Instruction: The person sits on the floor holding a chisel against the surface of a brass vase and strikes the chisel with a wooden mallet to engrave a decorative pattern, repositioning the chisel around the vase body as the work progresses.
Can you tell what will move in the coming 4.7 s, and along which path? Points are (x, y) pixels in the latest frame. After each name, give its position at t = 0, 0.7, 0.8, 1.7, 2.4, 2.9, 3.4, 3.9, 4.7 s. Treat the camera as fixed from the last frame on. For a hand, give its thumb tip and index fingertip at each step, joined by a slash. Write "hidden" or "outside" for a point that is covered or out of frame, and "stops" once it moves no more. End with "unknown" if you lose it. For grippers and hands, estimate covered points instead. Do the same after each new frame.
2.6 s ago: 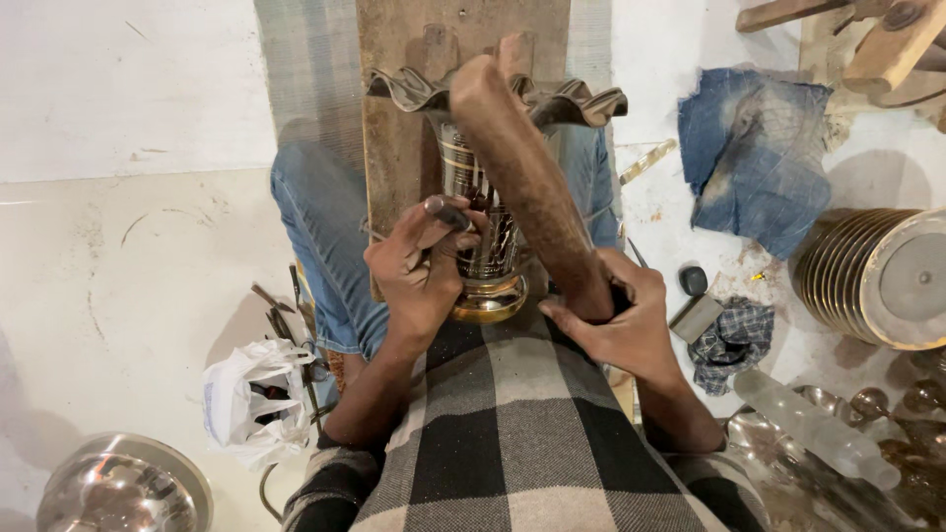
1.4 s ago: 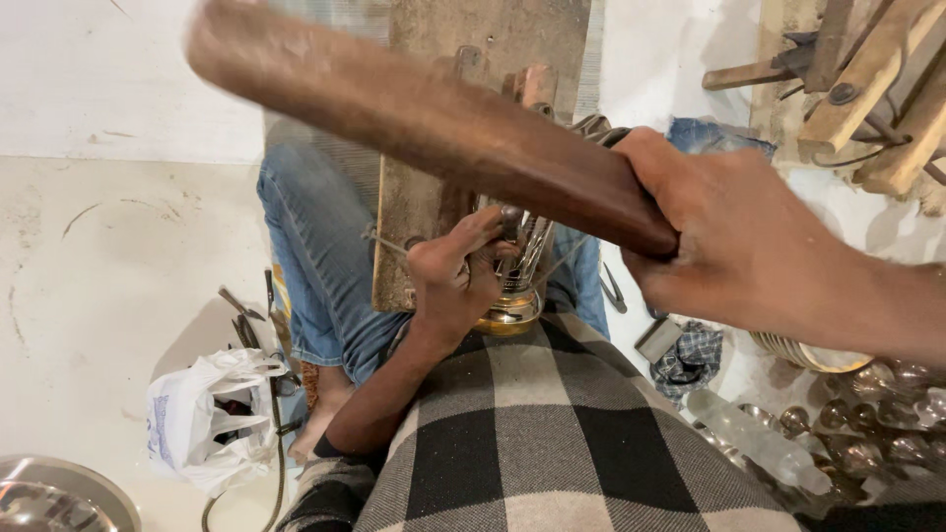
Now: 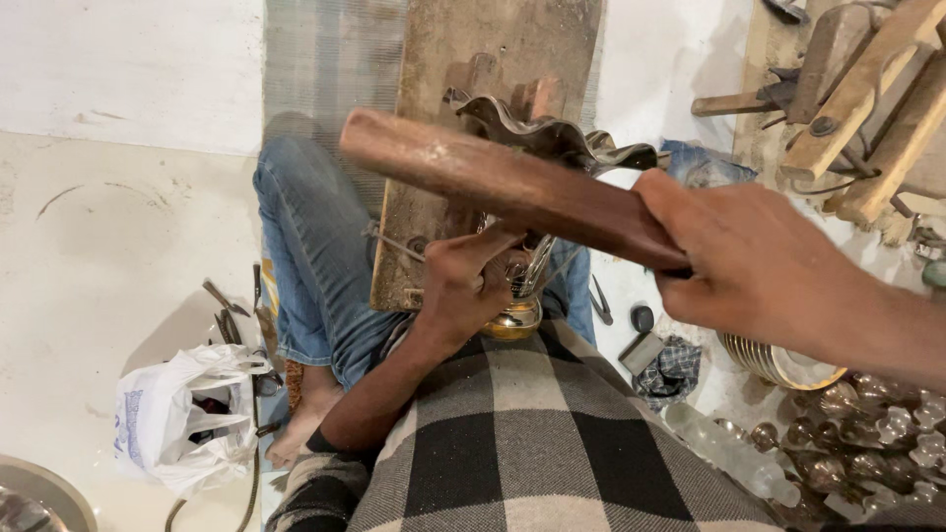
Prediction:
wooden mallet stick: (520, 192) (528, 193) (529, 150) (547, 192) (564, 157) (639, 118) (551, 137) (544, 190) (575, 194)
small metal chisel: (520, 244) (538, 236) (541, 235) (538, 243) (541, 234) (525, 227) (526, 236) (524, 240) (542, 241)
left hand: (506, 248)/(524, 215) (503, 261)/(527, 222) (504, 262)/(527, 224) (502, 255)/(534, 221) (497, 259)/(534, 219) (487, 247)/(514, 209) (490, 248)/(519, 215) (493, 247)/(527, 218) (496, 246)/(545, 217)
right hand: (655, 276)/(657, 230) (665, 281)/(659, 221) (672, 286)/(663, 226) (650, 272)/(656, 222) (655, 290)/(663, 244) (634, 281)/(644, 242) (664, 275)/(660, 232) (672, 278)/(675, 241) (665, 275)/(679, 234)

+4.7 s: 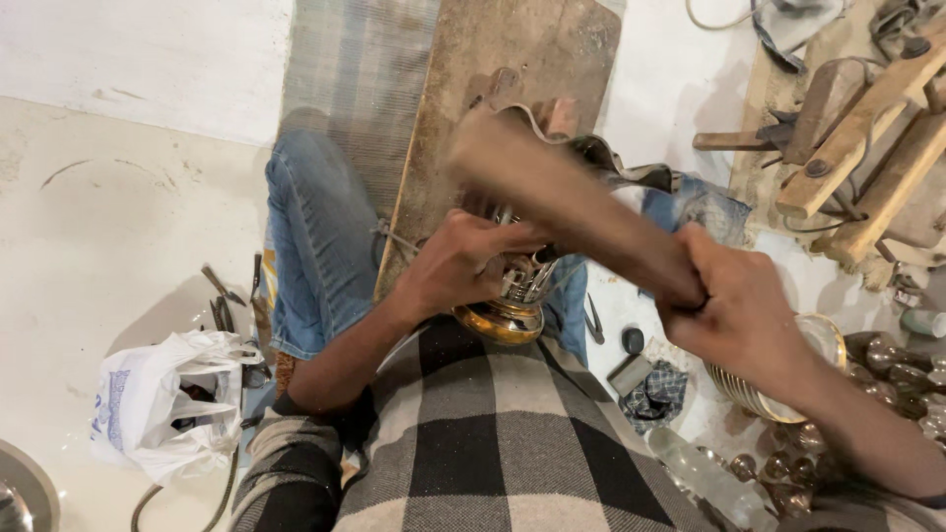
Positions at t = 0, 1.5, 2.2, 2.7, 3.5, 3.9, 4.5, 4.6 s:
wooden mallet stick: (579, 211) (718, 214) (623, 238) (611, 230) (699, 167) (696, 212) (784, 257) (645, 254)
small metal chisel: (544, 254) (581, 259) (566, 257) (566, 255) (580, 244) (583, 251) (594, 265) (580, 265)
left hand: (498, 256)/(549, 230) (526, 253)/(580, 239) (527, 257)/(580, 240) (522, 258)/(581, 231) (527, 250)/(579, 222) (532, 252)/(587, 231) (533, 251)/(592, 239) (535, 247)/(588, 246)
right hand: (661, 296)/(677, 257) (669, 315)/(683, 310) (673, 329)/(687, 296) (676, 313)/(689, 286) (680, 294)/(699, 269) (688, 309)/(707, 282) (695, 331)/(728, 316) (689, 334)/(717, 315)

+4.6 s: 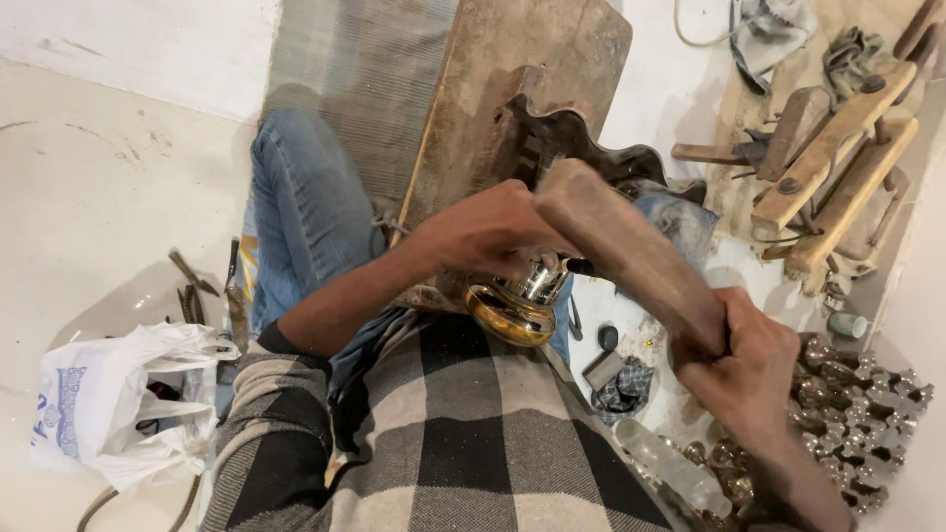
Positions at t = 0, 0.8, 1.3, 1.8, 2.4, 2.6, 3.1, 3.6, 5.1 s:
wooden mallet stick: (636, 257) (651, 303) (737, 271) (536, 176) (532, 166) (522, 169) (518, 130) (519, 144) (522, 135)
small metal chisel: (576, 266) (572, 275) (558, 216) (514, 228) (512, 227) (514, 231) (518, 227) (519, 228) (525, 231)
left hand: (531, 246)/(588, 247) (531, 248)/(595, 261) (526, 231)/(563, 201) (505, 230)/(521, 202) (493, 235)/(515, 209) (498, 233)/(521, 213) (502, 233)/(525, 209) (494, 235)/(520, 212) (502, 241)/(523, 225)
right hand: (674, 334)/(701, 318) (656, 347)/(673, 340) (610, 325)/(625, 319) (632, 297)/(613, 225) (677, 273)/(668, 209) (670, 282)/(658, 219) (669, 267)/(671, 221) (667, 280)/(663, 239) (655, 286)/(656, 241)

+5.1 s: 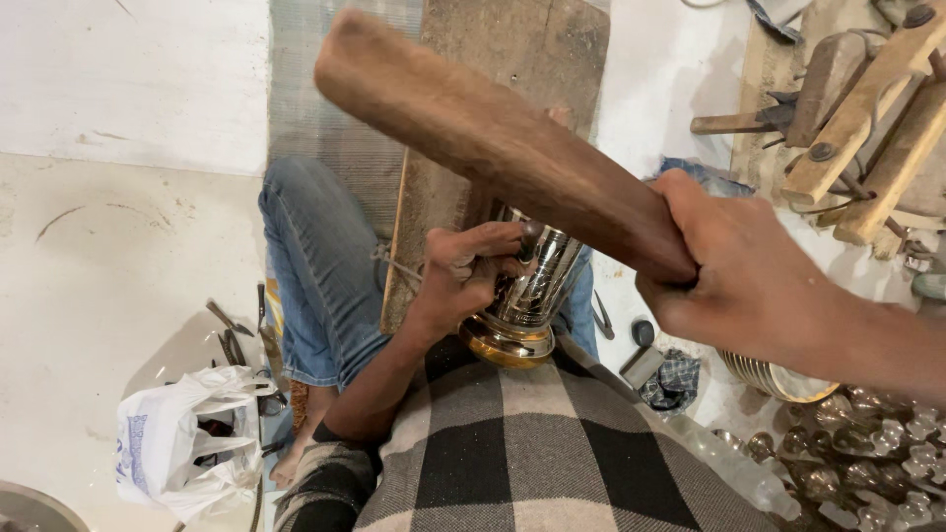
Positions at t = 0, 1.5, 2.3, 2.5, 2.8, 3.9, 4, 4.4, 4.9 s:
wooden mallet stick: (506, 151) (531, 183) (683, 129) (558, 150) (625, 140) (659, 255) (644, 256) (798, 299) (786, 280)
small metal chisel: (528, 242) (532, 243) (556, 250) (556, 249) (557, 250) (569, 239) (570, 252) (571, 256) (568, 262)
left hand: (506, 254)/(524, 237) (505, 239)/(531, 221) (512, 254)/(547, 229) (507, 265)/(546, 234) (503, 267)/(549, 238) (517, 255)/(566, 219) (508, 249)/(570, 233) (510, 260)/(570, 238) (504, 263)/(569, 244)
right hand: (664, 289)/(661, 241) (669, 292)/(674, 250) (639, 283)/(660, 258) (650, 285)/(658, 246) (654, 279)/(662, 228) (599, 302)/(611, 301) (602, 304)/(618, 300) (662, 303)/(680, 297) (675, 294)/(695, 290)

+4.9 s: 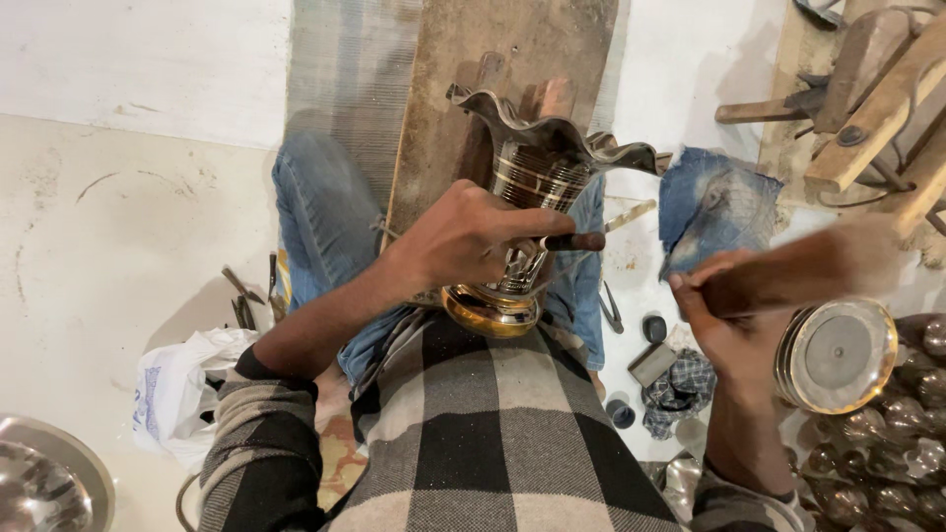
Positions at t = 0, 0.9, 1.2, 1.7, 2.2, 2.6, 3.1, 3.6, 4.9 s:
wooden mallet stick: (798, 269) (625, 262) (676, 280) (688, 286) (632, 293) (666, 306) (610, 297) (642, 317) (598, 327)
small metal chisel: (568, 242) (568, 250) (561, 255) (554, 253) (554, 260) (552, 264) (556, 266) (558, 271) (551, 284)
left hand: (505, 242)/(567, 223) (492, 239)/(569, 224) (487, 237)/(566, 230) (490, 232)/(560, 226) (488, 238)/(562, 234) (480, 236)/(554, 239) (486, 237)/(560, 242) (500, 233)/(570, 245) (512, 237)/(572, 262)
right hand: (679, 282)/(701, 277) (572, 299)/(583, 301) (605, 303)/(617, 304) (627, 298)/(637, 303) (614, 310)/(628, 316) (611, 316)/(626, 316) (602, 326)/(611, 324) (605, 323)/(616, 327) (586, 323)/(601, 332)

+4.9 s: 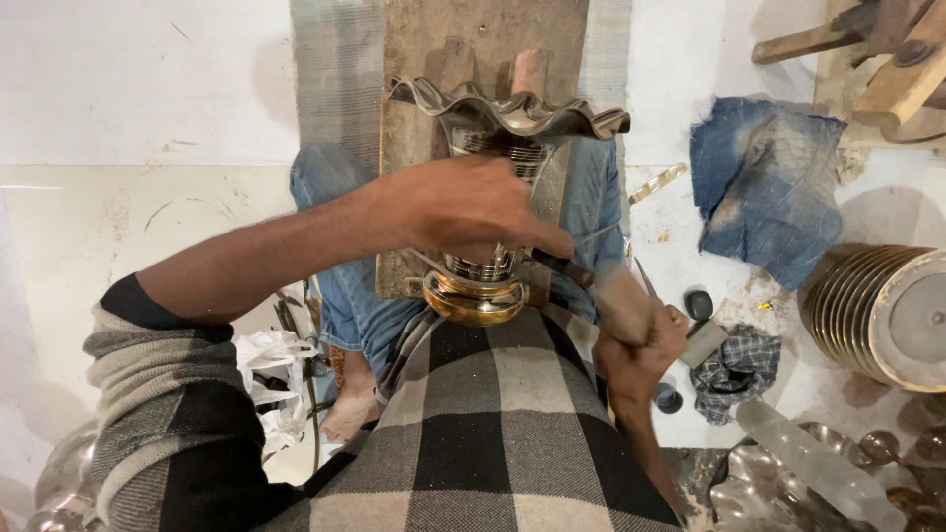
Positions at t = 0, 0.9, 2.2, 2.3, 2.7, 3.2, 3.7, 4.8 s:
wooden mallet stick: (625, 307) (619, 244) (416, 167) (368, 105) (435, 162) (362, 71) (437, 189) (490, 138)
small metal chisel: (559, 266) (490, 203) (465, 241) (470, 234) (465, 235) (470, 226) hidden (502, 212)
left hand: (514, 221)/(579, 242) (468, 235)/(481, 179) (445, 247)/(464, 203) (448, 245)/(468, 207) (443, 229)/(461, 210) (451, 223)/(460, 193) (451, 224)/(465, 199) (482, 226)/(508, 175)
right hand: (612, 304)/(629, 313) (557, 274)/(576, 271) (601, 228)/(605, 182) (601, 212)/(600, 173) (604, 236)/(602, 186) (579, 229)/(576, 175) (598, 225)/(597, 172) (623, 216)/(627, 181)

